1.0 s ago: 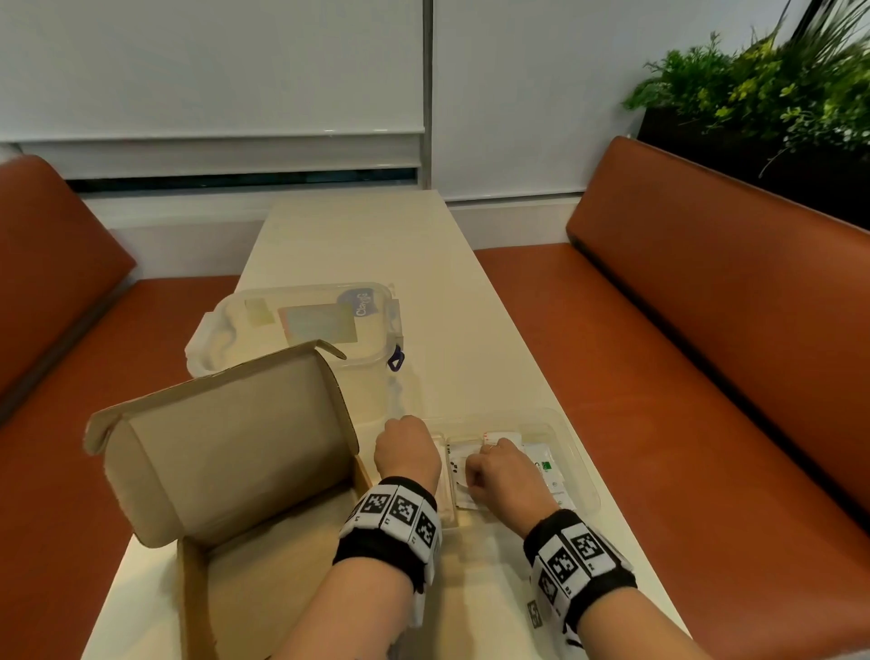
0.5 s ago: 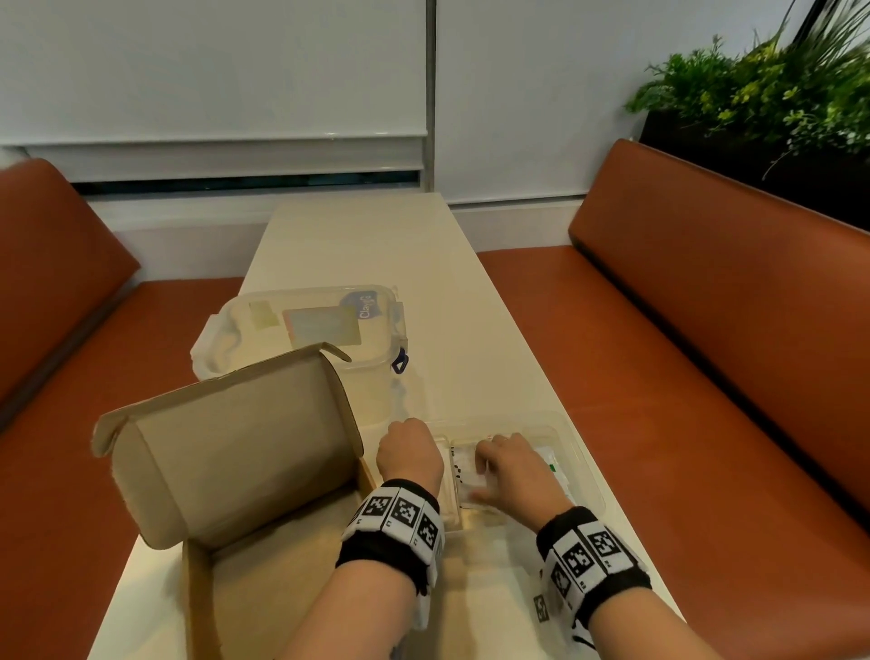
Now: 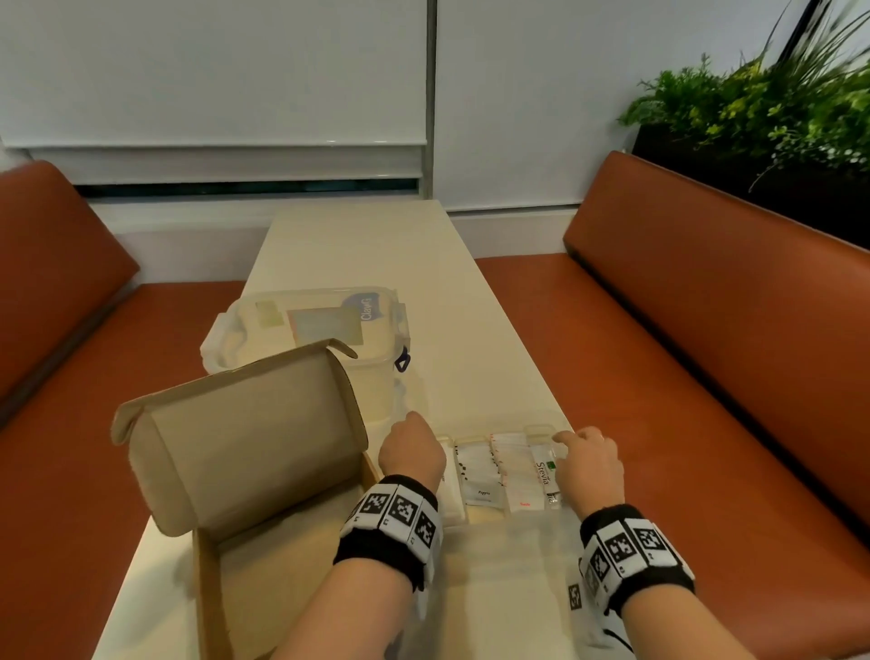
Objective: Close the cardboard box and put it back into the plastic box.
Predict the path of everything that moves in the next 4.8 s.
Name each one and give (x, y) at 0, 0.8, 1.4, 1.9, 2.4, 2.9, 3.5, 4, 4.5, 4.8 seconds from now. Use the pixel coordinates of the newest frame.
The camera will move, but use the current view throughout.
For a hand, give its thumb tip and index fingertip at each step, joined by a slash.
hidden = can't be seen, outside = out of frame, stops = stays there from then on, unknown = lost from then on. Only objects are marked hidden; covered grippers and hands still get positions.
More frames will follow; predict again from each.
brown cardboard box: (265, 506) (279, 504) (249, 540) (264, 543) (276, 530) (168, 490) (278, 279) (309, 321) (311, 340) (313, 342)
left hand: (417, 440)/(418, 424) (83, 411)/(138, 435) (45, 450)/(143, 461) (148, 537)/(152, 552) (178, 563)/(150, 578) (64, 548)/(30, 558) (202, 303)/(200, 309) (239, 334)/(245, 337) (252, 354)/(256, 364) (255, 356)/(253, 370)
right hand: (572, 456)/(554, 430) (331, 335)/(335, 350) (294, 408)/(324, 420) (311, 517)/(333, 485) (332, 543)/(355, 489) (246, 516)/(252, 458) (341, 284)/(362, 263) (365, 321)/(368, 299) (360, 341)/(360, 347) (362, 345)/(360, 348)

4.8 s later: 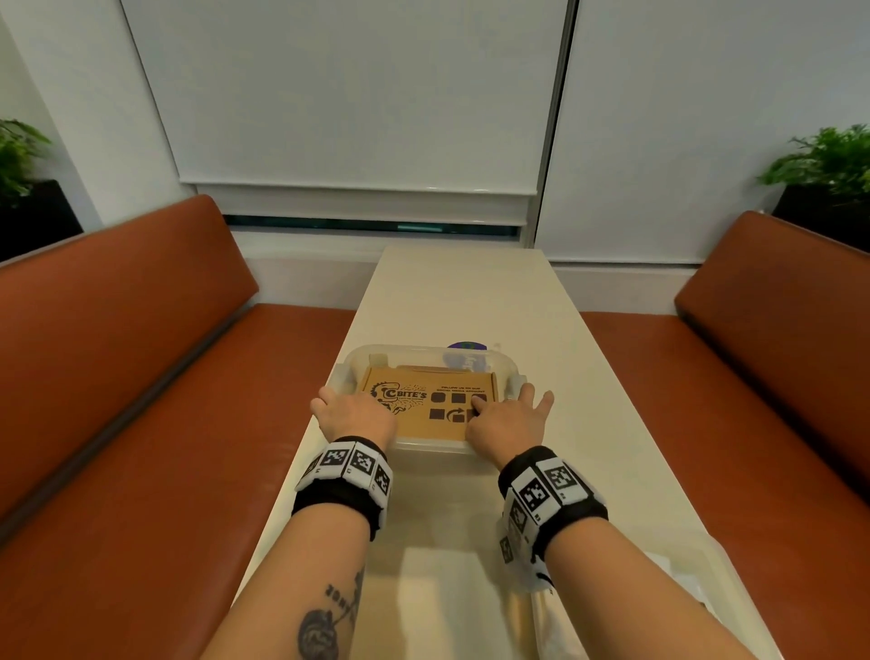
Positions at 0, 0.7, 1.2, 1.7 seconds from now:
shallow clear plastic tray with packets: (659, 595) (659, 595) outside outside
left hand: (370, 410)/(365, 422) (532, 473)/(526, 477) (514, 538)/(514, 543) (430, 554)/(429, 554)
right hand: (479, 414)/(473, 415) (638, 474)/(627, 450) (741, 597)/(724, 537) (652, 604)/(640, 539)

